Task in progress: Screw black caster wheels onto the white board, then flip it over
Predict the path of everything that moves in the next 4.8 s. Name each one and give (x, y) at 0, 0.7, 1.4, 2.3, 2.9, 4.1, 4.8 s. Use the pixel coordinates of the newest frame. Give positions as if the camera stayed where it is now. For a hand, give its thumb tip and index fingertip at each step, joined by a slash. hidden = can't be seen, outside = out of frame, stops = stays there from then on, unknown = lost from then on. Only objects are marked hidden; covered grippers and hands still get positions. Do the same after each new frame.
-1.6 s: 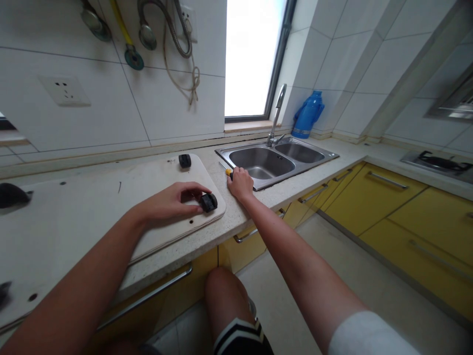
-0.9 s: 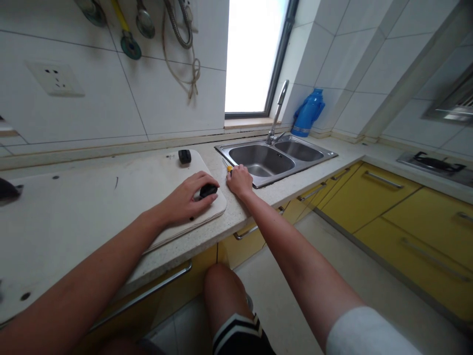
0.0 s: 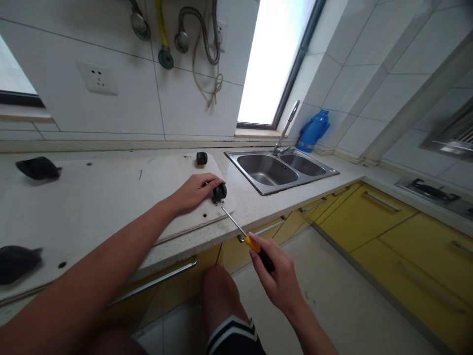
yellow and black screwdriver: (253, 244) (231, 232) (232, 235) (254, 225) (240, 189) (238, 179) (231, 182)
right hand: (255, 251)/(249, 234) (234, 240)/(228, 222) (235, 243)/(229, 227) (257, 231)/(256, 226) (246, 190)/(243, 188) (238, 182)/(243, 173) (233, 184)/(232, 177)

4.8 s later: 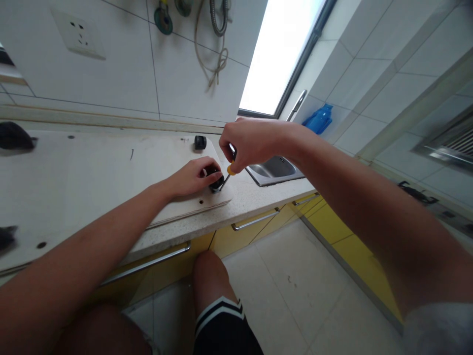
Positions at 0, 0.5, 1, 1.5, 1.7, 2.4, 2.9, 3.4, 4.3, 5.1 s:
yellow and black screwdriver: (231, 169) (234, 164) (233, 166) (234, 164) (236, 162) (240, 165) (239, 163) (236, 164) (255, 169) (225, 168)
right hand: (234, 171)/(233, 164) (232, 168)/(238, 157) (233, 168)/(239, 160) (224, 161)/(236, 157) (227, 153)/(242, 155) (217, 140)/(224, 138) (236, 82)/(237, 120) (242, 94)/(232, 120) (253, 141)/(266, 154) (223, 132)/(232, 149)

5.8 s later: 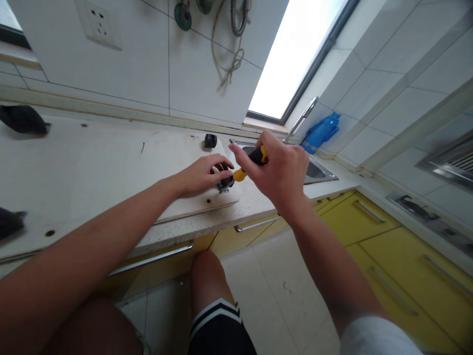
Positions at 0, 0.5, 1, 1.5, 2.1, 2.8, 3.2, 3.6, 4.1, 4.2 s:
yellow and black screwdriver: (241, 173) (230, 166) (231, 163) (230, 162) (235, 157) (229, 157) (229, 160) (234, 161) stops
left hand: (233, 174)/(233, 171) (225, 170)/(230, 171) (224, 172)/(229, 173) (223, 174)/(227, 177) (235, 171)/(230, 165) stops
right hand: (231, 146)/(256, 157) (219, 138)/(238, 149) (223, 132)/(236, 140) (224, 126)/(234, 135) (235, 115)/(233, 124) (232, 123)/(222, 114) (226, 132)/(230, 129) (219, 137)/(247, 142) (208, 147)/(215, 139) (201, 144)/(210, 138)

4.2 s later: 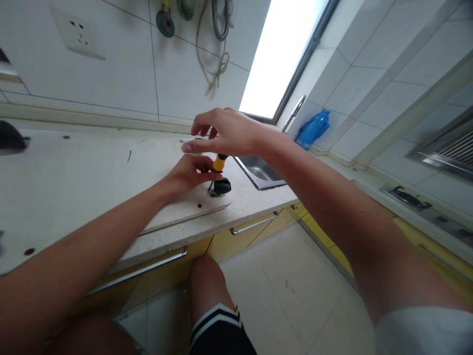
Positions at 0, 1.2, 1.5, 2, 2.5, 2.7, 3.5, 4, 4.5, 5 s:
right hand: (184, 150)/(195, 143) (170, 144)/(186, 138) (164, 141)/(190, 138) (157, 141)/(185, 145) (165, 150)/(185, 142) (159, 144)/(181, 144) (156, 149)/(179, 146) (157, 148)/(176, 144) (156, 146)/(177, 145) (152, 145)/(178, 142)

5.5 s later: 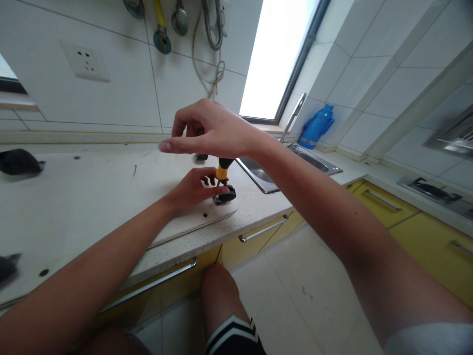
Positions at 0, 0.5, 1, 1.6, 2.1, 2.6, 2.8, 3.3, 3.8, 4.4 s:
yellow and black screwdriver: (222, 172) (224, 171) (222, 172) (219, 171) (220, 163) (248, 167) (246, 170) (242, 171) (241, 169) (233, 163)
left hand: (230, 189)/(227, 181) (228, 204)/(230, 186) (228, 205)/(232, 184) (230, 210)/(233, 177) (229, 209)/(235, 176) (224, 205)/(234, 170) (225, 203)/(232, 169) (216, 201)/(230, 171) (217, 203)/(231, 174) (222, 202)/(229, 177)
right hand: (153, 150)/(183, 146) (166, 146)/(187, 144) (159, 152)/(182, 147) (156, 148)/(182, 144) (191, 67)/(204, 123) (248, 89)/(241, 131) (248, 99)/(241, 135) (247, 99)/(236, 136) (250, 94)/(236, 132) (215, 90)/(221, 128)

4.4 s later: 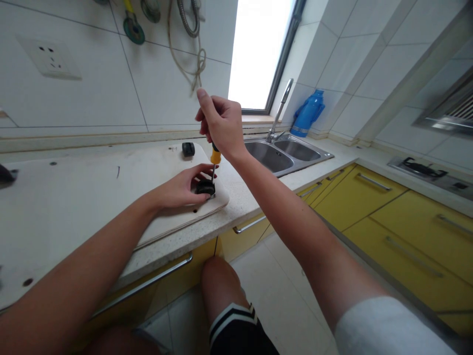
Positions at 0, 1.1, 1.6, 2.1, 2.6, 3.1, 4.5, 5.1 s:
yellow and black screwdriver: (216, 156) (213, 158) (206, 160) (206, 159) (210, 157) (229, 177) (240, 170) (247, 179)
black caster wheel: (205, 187) (206, 186) (215, 191) (213, 191) (213, 191) (208, 191) (212, 193) (212, 193)
left hand: (211, 197)/(218, 171) (212, 197)/(216, 174) (216, 195)/(217, 176) (216, 202)/(220, 174) (216, 198)/(218, 173) (218, 196)/(217, 174) outside outside
right hand: (185, 80)/(200, 120) (178, 79)/(195, 122) (150, 86)/(180, 127) (167, 80)/(183, 125) (183, 81)/(191, 120) (221, 107)/(214, 144) (229, 179)/(230, 172) (214, 182)/(207, 169)

